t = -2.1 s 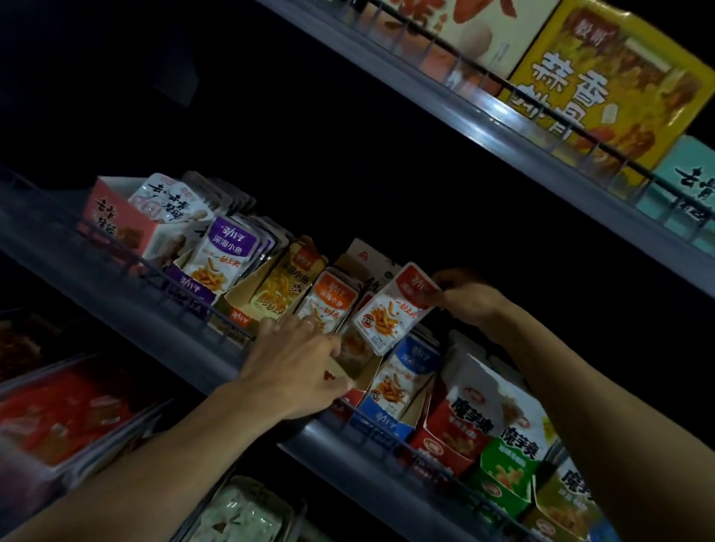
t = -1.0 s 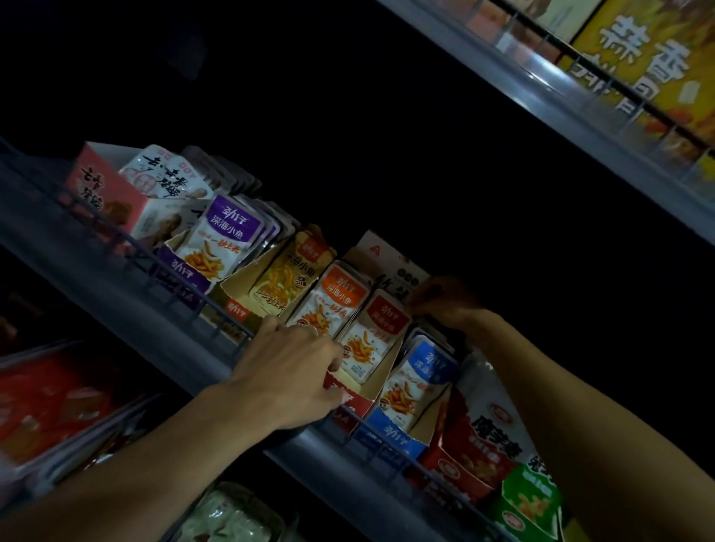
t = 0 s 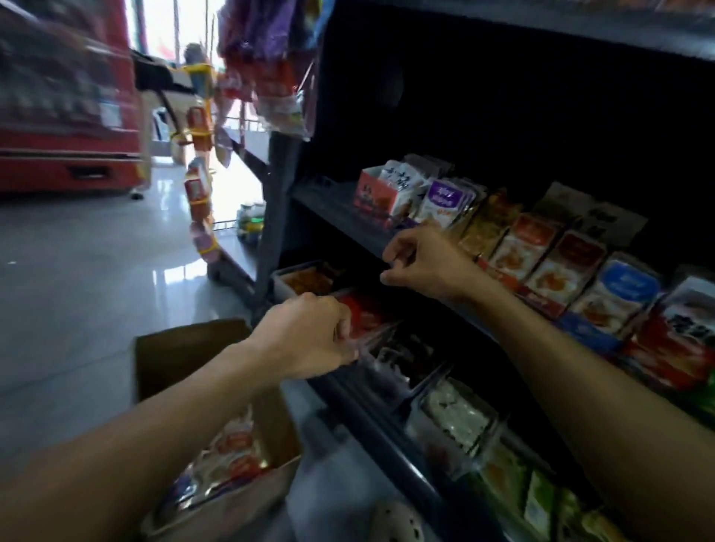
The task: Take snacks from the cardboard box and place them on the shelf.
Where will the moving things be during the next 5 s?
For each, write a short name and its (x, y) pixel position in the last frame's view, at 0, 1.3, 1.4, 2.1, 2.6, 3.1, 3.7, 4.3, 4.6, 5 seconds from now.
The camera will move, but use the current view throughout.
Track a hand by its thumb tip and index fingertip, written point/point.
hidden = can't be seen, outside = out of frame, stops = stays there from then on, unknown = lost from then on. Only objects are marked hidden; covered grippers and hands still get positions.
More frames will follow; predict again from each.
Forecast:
open cardboard box: (212, 430) (209, 411) (210, 410) (209, 404) (206, 404) (202, 398) stops
blue and white snack packet: hidden (170, 469) (170, 469) (170, 451) (209, 405) (238, 407) (257, 355) (250, 341) (275, 340) (320, 340)
bunch of red and white snack packets: hidden hidden hidden hidden (209, 446) (259, 436) (245, 385) (227, 361) (237, 340) (286, 305)
bunch of purple and white snack packets: hidden (164, 410) (164, 410) (161, 401) (192, 360) (181, 379) (163, 370) (187, 359) (198, 340) (249, 303)
red and white snack packet: hidden hidden hidden hidden hidden hidden (169, 346) (203, 328) (218, 302) (264, 271)
left hand: (360, 346)/(343, 341) (140, 427)/(128, 389) (142, 427)/(130, 390) (146, 423)/(133, 389) (164, 409)/(124, 382) (194, 381)/(191, 382) (164, 373)/(157, 378) (226, 365)/(212, 360) (241, 344)/(238, 338) (288, 315)/(274, 309)
right hand: (378, 277)/(386, 265) (172, 452)/(195, 398) (173, 457)/(189, 402) (169, 430)/(170, 428) (208, 385)/(202, 386) (217, 390)/(209, 394) (253, 344)/(252, 347) (258, 328)/(258, 329) (278, 323)/(274, 324) (302, 321)/(314, 317)

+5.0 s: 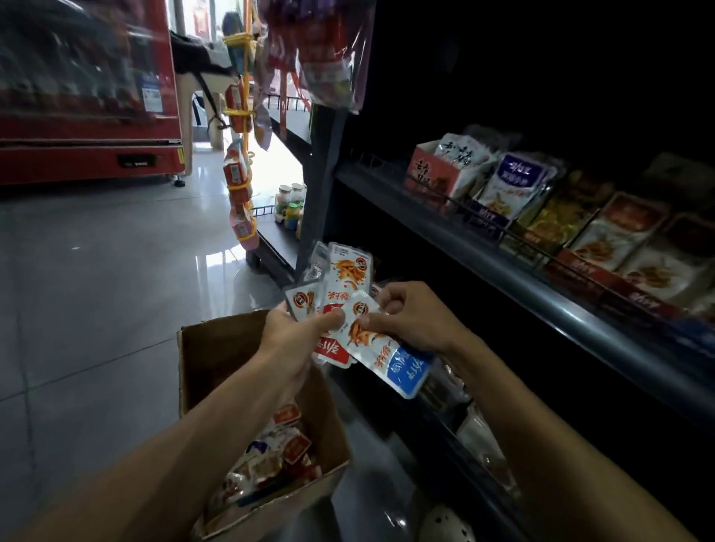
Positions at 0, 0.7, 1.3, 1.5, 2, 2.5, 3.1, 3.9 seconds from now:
blue and white snack packet: (383, 345) (513, 294) outside outside outside outside stops
bunch of red and white snack packets: (341, 302) (451, 245) (570, 246) (603, 240) (638, 259) (633, 274) (641, 276) (604, 296)
bunch of purple and white snack packets: (303, 302) (414, 257) (538, 240) (566, 234) (594, 252) (592, 262) (585, 264) (536, 262)
purple and white snack packet: hidden (504, 244) (629, 224) (663, 224) (703, 245) (703, 262) hidden hidden
red and white snack packet: (316, 264) hidden hidden hidden (616, 187) (615, 203) (609, 207) (508, 216)
left hand: (343, 314)/(327, 306) (464, 268)/(459, 251) (583, 256)/(572, 238) (614, 254)/(604, 233) (648, 271)/(634, 249) (648, 287)/(626, 262) (656, 292)/(623, 261) (528, 264)/(514, 252)
right hand: (359, 321)/(372, 315) (544, 281)/(531, 282) outside outside outside outside (678, 256)/outside (607, 299)/(604, 288)

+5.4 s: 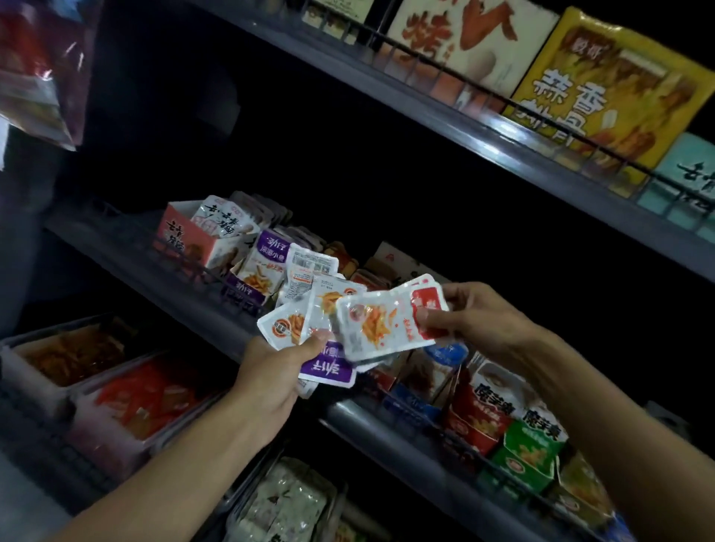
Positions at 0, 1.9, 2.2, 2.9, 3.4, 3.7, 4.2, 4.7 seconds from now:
bunch of purple and white snack packets: (324, 331) (320, 313) (319, 312) (360, 336) (340, 370) (340, 366) (315, 382) (301, 305)
purple and white snack packet: hidden hidden hidden hidden hidden (276, 384) (257, 396) (220, 364)
red and white snack packet: (306, 279) (313, 272) (308, 268) (286, 296) (288, 307) (274, 305) (274, 306) (206, 303)
left hand: (333, 333)/(324, 321) (329, 317)/(323, 312) (333, 318)/(322, 305) (315, 341)/(312, 325) (297, 319)/(315, 331) (285, 319)/(303, 330) (294, 339)/(303, 336) (217, 309)/(235, 327)
right hand: (418, 317)/(414, 310) (408, 316)/(410, 303) (382, 281)/(393, 296) (370, 332)/(376, 330) (357, 358)/(360, 360) (359, 355)/(366, 339) (344, 366)/(347, 369) (340, 313)/(338, 310)

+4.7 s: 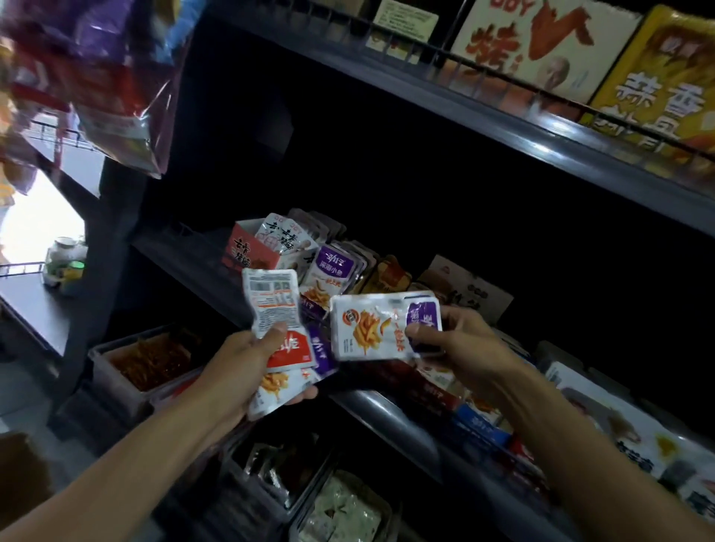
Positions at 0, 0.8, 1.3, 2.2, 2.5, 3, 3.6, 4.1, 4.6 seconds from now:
bunch of purple and white snack packets: (385, 326) (305, 276) (290, 265) (290, 265) hidden hidden hidden hidden hidden
purple and white snack packet: (290, 378) (263, 353) (271, 350) (340, 271) (325, 281) stops
red and white snack packet: (278, 318) (238, 298) (241, 298) (264, 319) (265, 321) (335, 357) (404, 367) (464, 344) (462, 334)
left hand: (289, 325)/(304, 342) (259, 307)/(278, 321) (260, 306)/(278, 315) (283, 341)/(287, 342) (276, 325)/(287, 342) (317, 357)/(315, 344) (388, 387)/(388, 392) (429, 382)/(420, 372) (438, 377)/(430, 359)
right hand: (404, 329)/(402, 326) (340, 274)/(355, 260) (345, 251)/(355, 262) (358, 247)/(362, 250) (337, 261)/(351, 264) (344, 345)/(343, 360) (441, 344)/(436, 356) (497, 326)/(497, 338) (484, 310)/(488, 307)

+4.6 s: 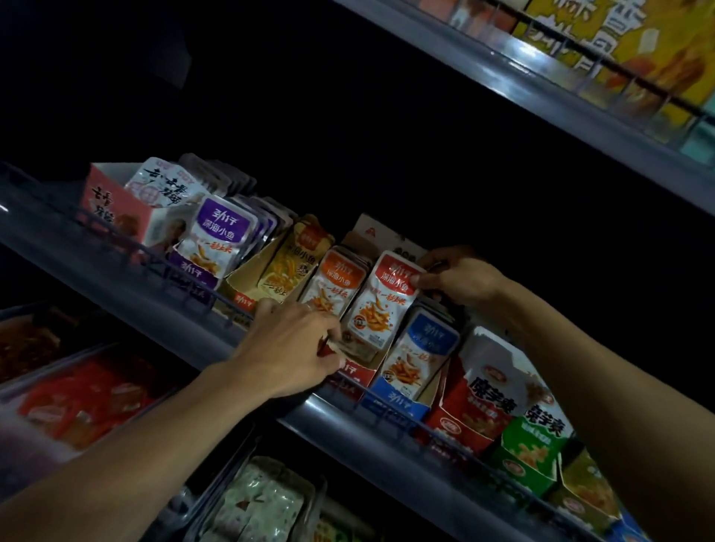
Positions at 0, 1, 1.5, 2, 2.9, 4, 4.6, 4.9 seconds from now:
red and white snack packet: (382, 302) (371, 320) (377, 310) stops
left hand: (352, 351)/(346, 332) (349, 341)/(348, 321) (158, 482)/(127, 469) unknown
right hand: (408, 274)/(413, 270) (396, 279)/(404, 280) (217, 357)/(228, 356) outside outside outside outside outside

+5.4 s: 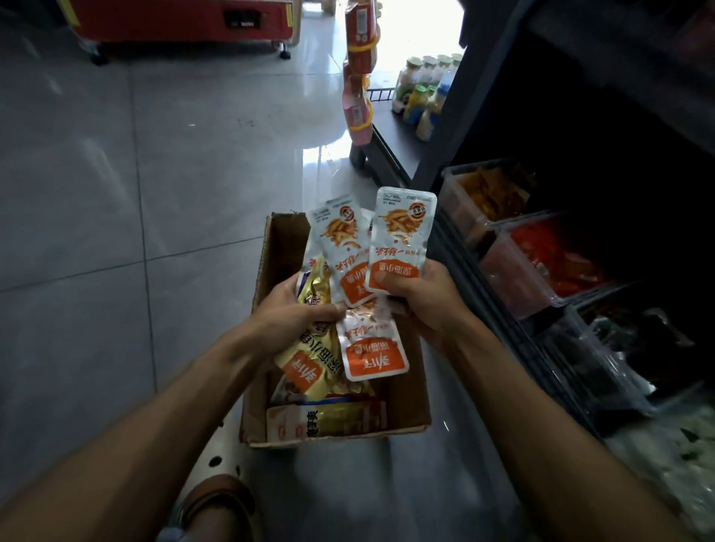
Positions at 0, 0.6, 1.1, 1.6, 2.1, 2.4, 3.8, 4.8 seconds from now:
bunch of orange and white snack packets: (378, 274) (393, 283) (443, 310) (558, 329) outside outside outside outside
bunch of gold and purple snack packets: (315, 324) (323, 303) (378, 302) (467, 272) (674, 281) outside outside outside
left hand: (344, 310)/(336, 289) (345, 298)/(336, 282) (396, 290)/(387, 276) (488, 272)/(479, 256) (700, 280)/outside outside outside outside
right hand: (374, 277)/(374, 265) (394, 305)/(393, 290) (447, 340)/(439, 322) (583, 383)/(564, 346) outside outside outside unknown

